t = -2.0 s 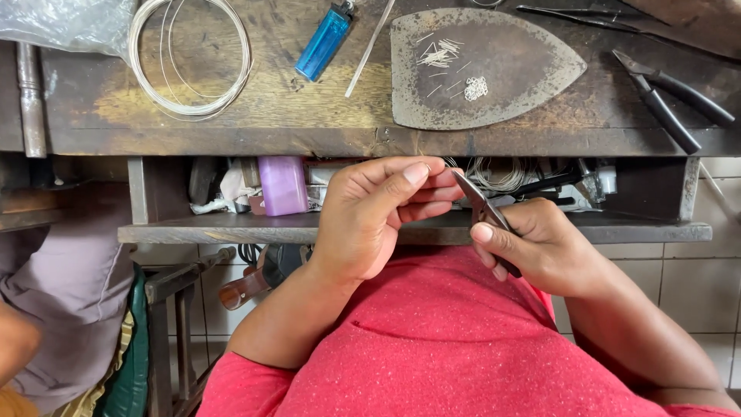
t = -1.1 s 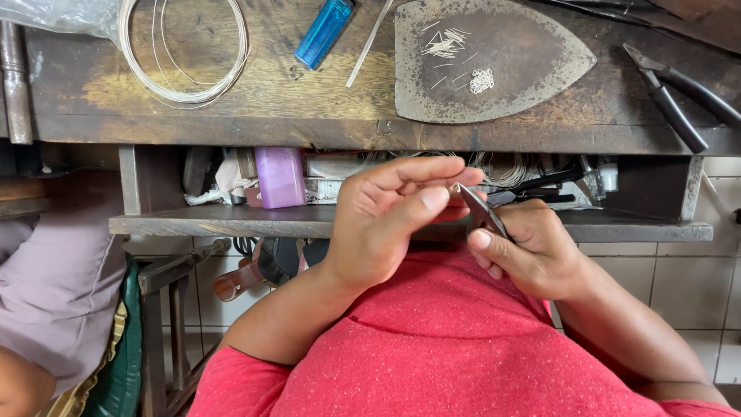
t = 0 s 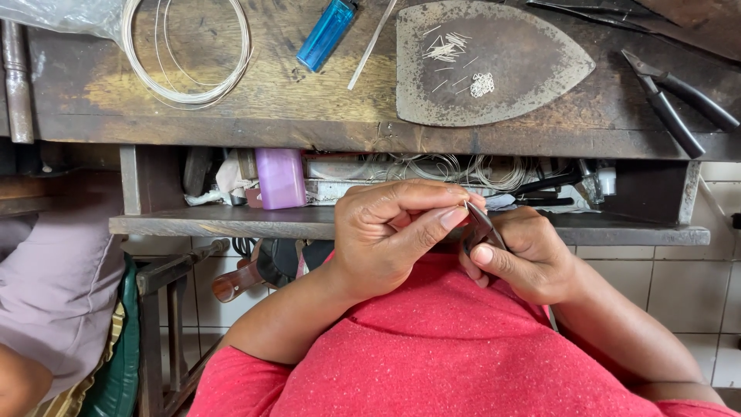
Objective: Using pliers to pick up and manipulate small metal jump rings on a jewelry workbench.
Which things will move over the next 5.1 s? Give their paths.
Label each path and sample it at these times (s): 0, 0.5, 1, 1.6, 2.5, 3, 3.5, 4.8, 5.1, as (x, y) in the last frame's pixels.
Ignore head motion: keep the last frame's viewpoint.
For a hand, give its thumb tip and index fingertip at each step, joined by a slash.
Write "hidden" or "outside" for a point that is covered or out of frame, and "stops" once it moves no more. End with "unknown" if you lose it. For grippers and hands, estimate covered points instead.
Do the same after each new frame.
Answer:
pointed-nose pliers: (486, 228) (481, 223) (474, 207) (475, 208) (484, 224) (487, 227) (484, 223) (488, 208) (492, 190)
small silver jump ring: (465, 203) (454, 199) (446, 176) (449, 173) (463, 197) (469, 203) (464, 196) hidden hidden
left hand: (458, 215)/(461, 201) (457, 215)/(454, 194) (429, 165)/(446, 165) (439, 171)/(456, 170) (455, 208)/(460, 195) (461, 214)/(463, 203) (455, 205)/(458, 195) (418, 166)/(431, 171) (418, 168)/(427, 174)
right hand: (478, 253)/(477, 280) (467, 240)/(486, 257) (462, 227)/(474, 252) (462, 226)/(474, 255) (477, 247)/(483, 276) (479, 249)/(492, 278) (475, 245)/(476, 274) (482, 226)/(515, 238) (496, 195)/(552, 202)

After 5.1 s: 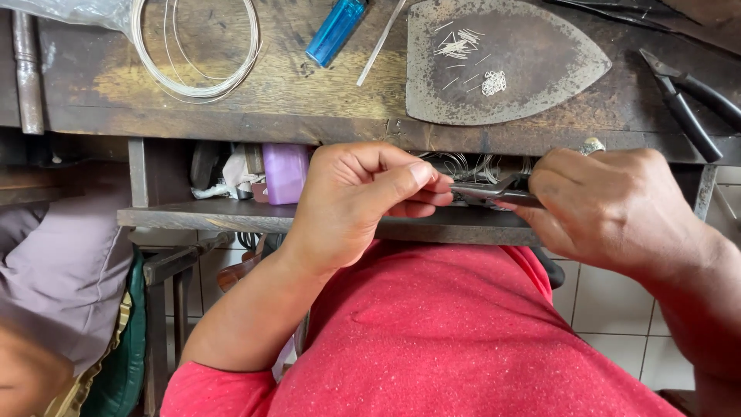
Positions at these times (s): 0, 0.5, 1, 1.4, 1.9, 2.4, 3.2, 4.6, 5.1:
pointed-nose pliers: (500, 193) (494, 194) (493, 201) (495, 202) (486, 187) (486, 204) (488, 192) (482, 189) (478, 199)
small silver jump ring: hidden (440, 185) (436, 199) (435, 203) (432, 170) (439, 184) hidden (433, 167) (433, 175)
left hand: (426, 171)/(435, 177) (431, 178)/(438, 186) (429, 194)/(433, 203) (427, 198)/(420, 219) (422, 165)/(435, 173) (420, 183)/(442, 172) (424, 179)/(412, 195) (428, 162)/(432, 173) (424, 171)/(432, 173)
right hand: (504, 199)/(561, 207) (504, 193)/(562, 203) (507, 200)/(564, 206) (511, 200)/(565, 199) (488, 199)/(546, 207) (481, 226)/(517, 232) (498, 200)/(561, 201) (482, 206)/(532, 220) (477, 216)/(516, 233)

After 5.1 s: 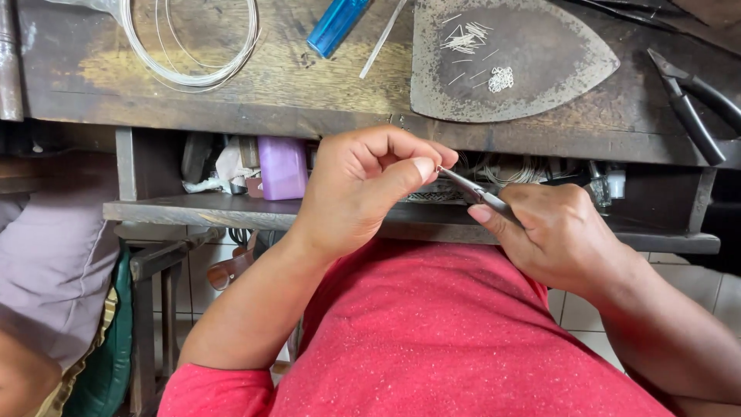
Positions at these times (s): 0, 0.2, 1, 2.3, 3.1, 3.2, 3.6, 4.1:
pointed-nose pliers: (483, 196) (481, 200) (486, 200) (495, 207) (491, 211) (490, 212) (493, 207) (485, 200)
small silver jump ring: (439, 169) (438, 176) (442, 181) (448, 196) (446, 193) (446, 192) (445, 191) (444, 175)
left hand: (431, 165)/(440, 168) (435, 170)/(444, 178) (439, 172)/(446, 186) (443, 189)/(443, 198) (438, 192)/(440, 205) (441, 194)/(436, 208) (441, 184)/(441, 197) (441, 169)/(445, 179)
right hand: (482, 213)/(521, 230) (480, 216)/(523, 228) (484, 213)/(539, 226) (498, 220)/(555, 230) (491, 223)/(546, 227) (493, 221)/(548, 225) (490, 221)/(545, 227) (482, 213)/(527, 228)

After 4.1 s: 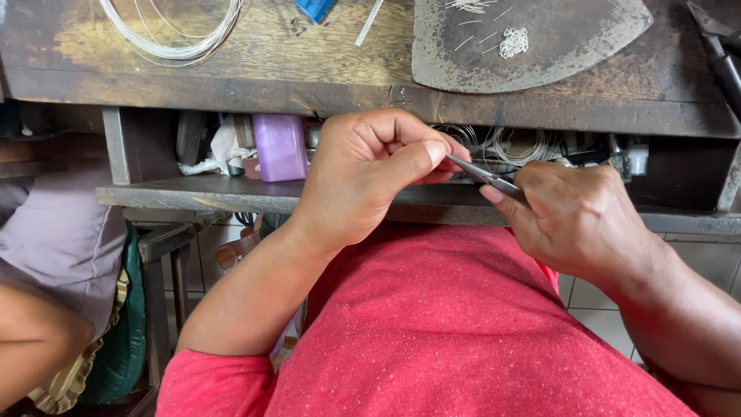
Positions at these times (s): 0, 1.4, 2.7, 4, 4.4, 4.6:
pointed-nose pliers: (493, 181) (492, 198) (498, 175) (500, 184) (501, 183) (505, 172)
small silver jump ring: (448, 155) (459, 166) (447, 150) (466, 139) (460, 143) (458, 145)
left hand: (444, 148)/(449, 160) (445, 170)/(464, 162) (441, 148)/(448, 151) (455, 154)/(471, 142) (441, 134)/(451, 142) (444, 137)/(453, 146)
right hand: (490, 195)/(539, 211) (485, 224)/(515, 249) (497, 184)/(555, 199) (496, 211)/(522, 249) (499, 207)/(531, 228) (504, 185)/(558, 196)

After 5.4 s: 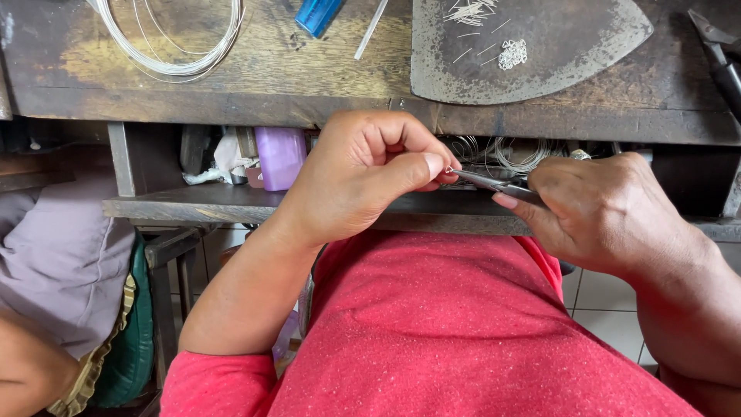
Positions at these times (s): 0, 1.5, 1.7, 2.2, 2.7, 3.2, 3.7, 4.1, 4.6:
pointed-nose pliers: (505, 188) (539, 128) (562, 126) (602, 89) (598, 87) (603, 85) (609, 80) stops
small silver jump ring: (449, 170) (494, 81) (499, 64) (505, 43) (511, 21) (518, 0) (511, 11) hidden hidden
left hand: (442, 163)/(447, 173) (451, 107)/(451, 108) (473, 107)/(464, 98) (475, 81)/(493, 59) (504, 50)/(501, 63) (499, 19)/(508, 27) (519, 77)/(486, 83) (527, 78)/(495, 76) (518, 81)/(484, 86)
right hand: (501, 197)/(565, 211) (540, 149)/(597, 171) (563, 146)/(637, 169) (590, 117)/(614, 153) (590, 113)/(627, 146) (593, 113)/(628, 146) (596, 107)/(618, 146) stops

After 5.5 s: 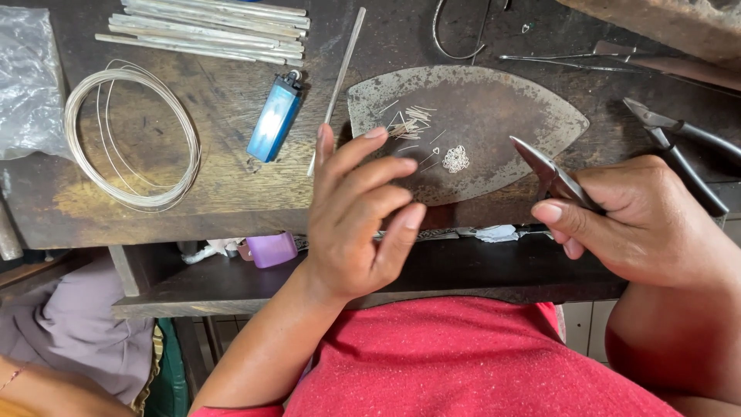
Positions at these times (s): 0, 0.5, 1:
left hand: (418, 209)/(411, 205) (427, 214)/(435, 185) (430, 210)/(436, 190)

